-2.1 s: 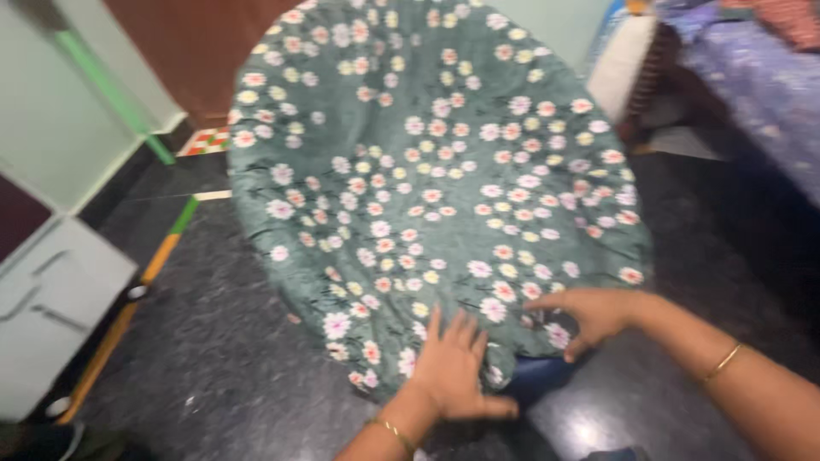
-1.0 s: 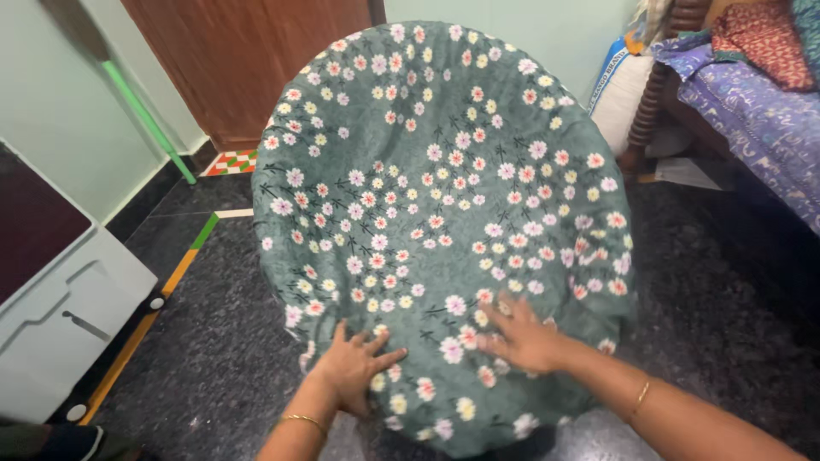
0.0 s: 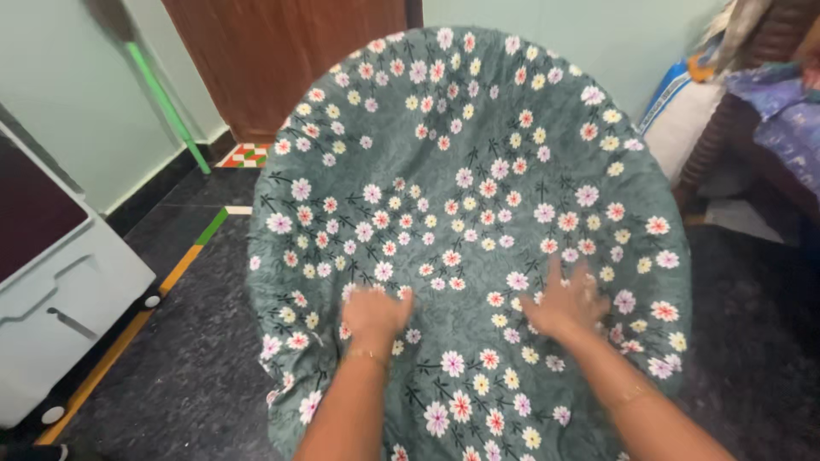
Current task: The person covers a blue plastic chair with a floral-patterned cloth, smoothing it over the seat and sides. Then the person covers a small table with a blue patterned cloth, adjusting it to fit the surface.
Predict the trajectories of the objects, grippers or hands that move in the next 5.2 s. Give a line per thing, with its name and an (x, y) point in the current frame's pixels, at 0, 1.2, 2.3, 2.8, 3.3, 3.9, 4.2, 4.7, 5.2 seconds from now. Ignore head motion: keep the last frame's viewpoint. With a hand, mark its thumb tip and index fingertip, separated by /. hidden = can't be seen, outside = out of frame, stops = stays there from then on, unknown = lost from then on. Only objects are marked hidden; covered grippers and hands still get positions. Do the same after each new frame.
green floral cloth: (468, 250) (472, 223) (472, 218) (453, 221) (472, 238) (455, 250) (455, 248) (515, 180) (515, 180)
left hand: (416, 294)/(378, 299) (425, 270)/(394, 233) (438, 266)/(400, 232) (435, 281)/(394, 235) (467, 381)/(400, 315) (421, 407)/(371, 353) (445, 416)/(397, 356) (384, 338)/(335, 300) (355, 322)/(284, 296)
right hand: (521, 297)/(559, 261) (429, 231)/(444, 195) (482, 246)/(510, 216) (507, 264)/(537, 233) (524, 289)/(551, 250) (555, 370)/(583, 317) (582, 320)/(599, 282) (473, 357)/(485, 301) (467, 355)/(469, 310)

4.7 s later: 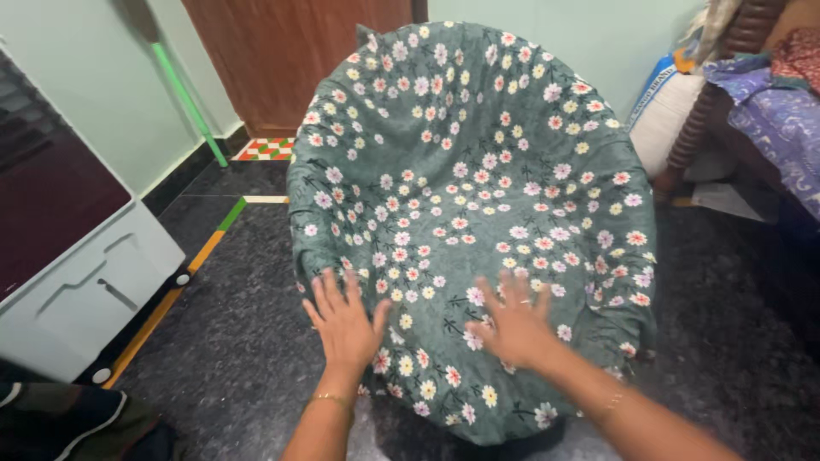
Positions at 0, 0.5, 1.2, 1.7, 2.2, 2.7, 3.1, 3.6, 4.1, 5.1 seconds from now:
left hand: (392, 307)/(349, 271) (366, 292)/(302, 267) (346, 265)/(279, 245) (367, 249)/(336, 216) (358, 172)/(328, 127) (254, 2)/outside outside outside outside outside
right hand: (471, 327)/(484, 278) (466, 325)/(469, 288) (441, 287)/(458, 247) (397, 243)/(412, 198) (383, 143)/(412, 84) outside outside outside outside (541, 46)/(596, 58)

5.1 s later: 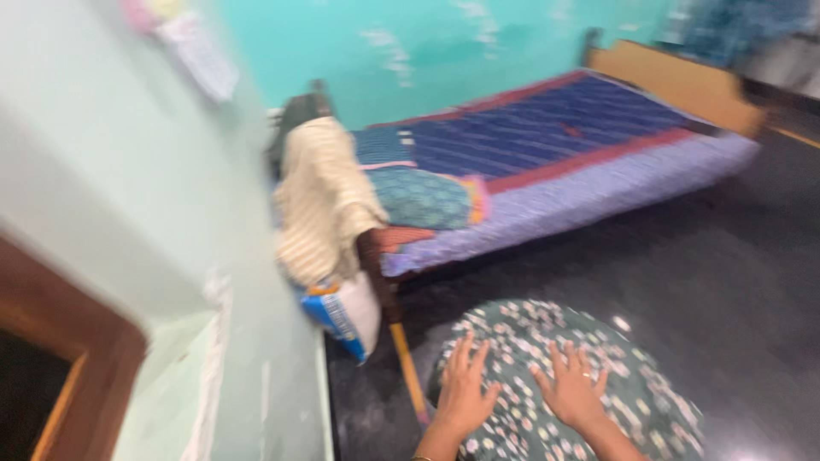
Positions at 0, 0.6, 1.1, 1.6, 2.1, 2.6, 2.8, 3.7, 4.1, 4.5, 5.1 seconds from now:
green floral cloth: (551, 382) (551, 382) (551, 382) (513, 429) (520, 440) (493, 435) (456, 425) (361, 414) (365, 411) (369, 423) (369, 423)
blue plastic chair: hidden hidden hidden hidden outside (500, 454) (463, 444) hidden hidden hidden hidden
left hand: (500, 387)/(486, 338) (533, 458)/(531, 407) outside/(488, 437) outside/(469, 460) outside outside outside outside/(293, 439) outside/(301, 457) outside/(297, 459) outside
right hand: (534, 372)/(553, 343) (571, 434)/(598, 403) outside/(555, 452) outside outside outside outside outside outside outside outside

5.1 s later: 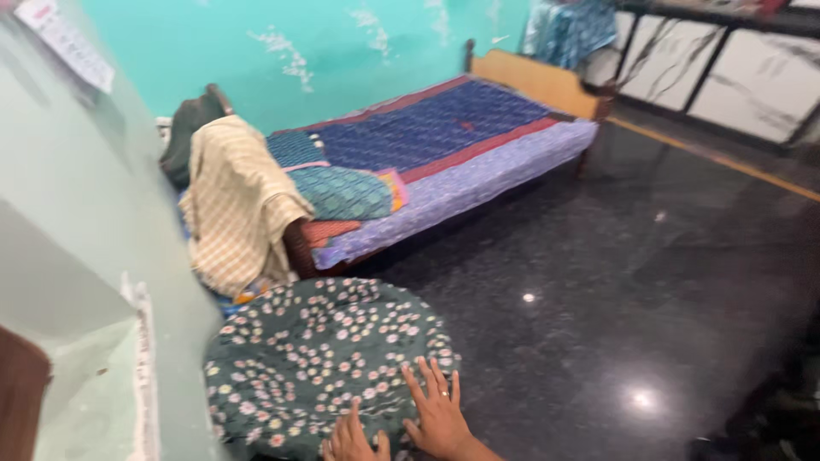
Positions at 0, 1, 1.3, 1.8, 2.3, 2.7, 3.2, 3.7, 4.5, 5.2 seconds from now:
left hand: (385, 432)/(354, 400) (567, 288)/(541, 247) (634, 254)/(615, 214) (726, 200)/(715, 161) (789, 165)/(785, 130) outside outside outside outside outside
right hand: (404, 425)/(407, 368) (603, 291)/(626, 243) (671, 260)/(702, 216) (785, 212)/outside outside outside outside outside outside outside

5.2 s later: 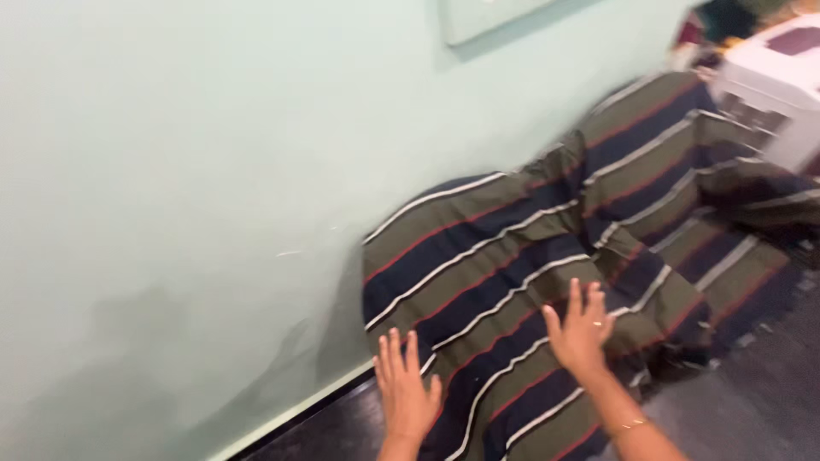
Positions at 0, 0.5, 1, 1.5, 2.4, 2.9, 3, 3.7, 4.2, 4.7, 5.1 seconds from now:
left hand: (437, 377)/(410, 330) outside/(401, 414) outside/(379, 450) (392, 421)/(401, 374) (463, 322)/(463, 265) (497, 396)/(510, 332) (509, 428)/(524, 357) unknown
right hand: (546, 311)/(578, 280) (483, 385)/(532, 375) (436, 434)/(479, 413) (477, 402)/(508, 378) (591, 359)/(639, 327) outside outside unknown

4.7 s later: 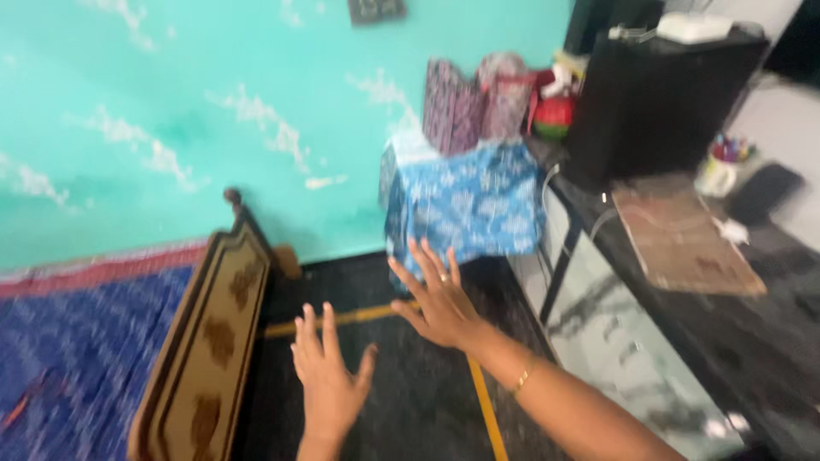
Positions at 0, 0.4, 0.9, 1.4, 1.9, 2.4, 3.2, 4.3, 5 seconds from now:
purple and pink patterned bag: (451, 109) (451, 109) (451, 109) (451, 109) (470, 134) (486, 119) (650, 164) hidden hidden
white geometric bag with coral straps: (505, 97) (505, 97) (505, 97) (505, 97) (511, 103) (536, 75) (695, 180) hidden hidden
left hand: (373, 347)/(324, 306) (420, 251)/(382, 219) (460, 178)/(435, 147) (479, 154)/(469, 122) (469, 146)/(464, 131) (478, 108)/(483, 98) (655, 170)/(661, 163) (534, 167)/(530, 143) (453, 192)/(441, 175)
right hand: (394, 306)/(393, 260) (425, 224)/(422, 188) (475, 171)/(479, 143) (501, 133)/(532, 106) (508, 124)/(511, 115) (563, 90)/(569, 81) (741, 205)/(758, 203) (551, 163)/(564, 142) (492, 175)/(500, 162)

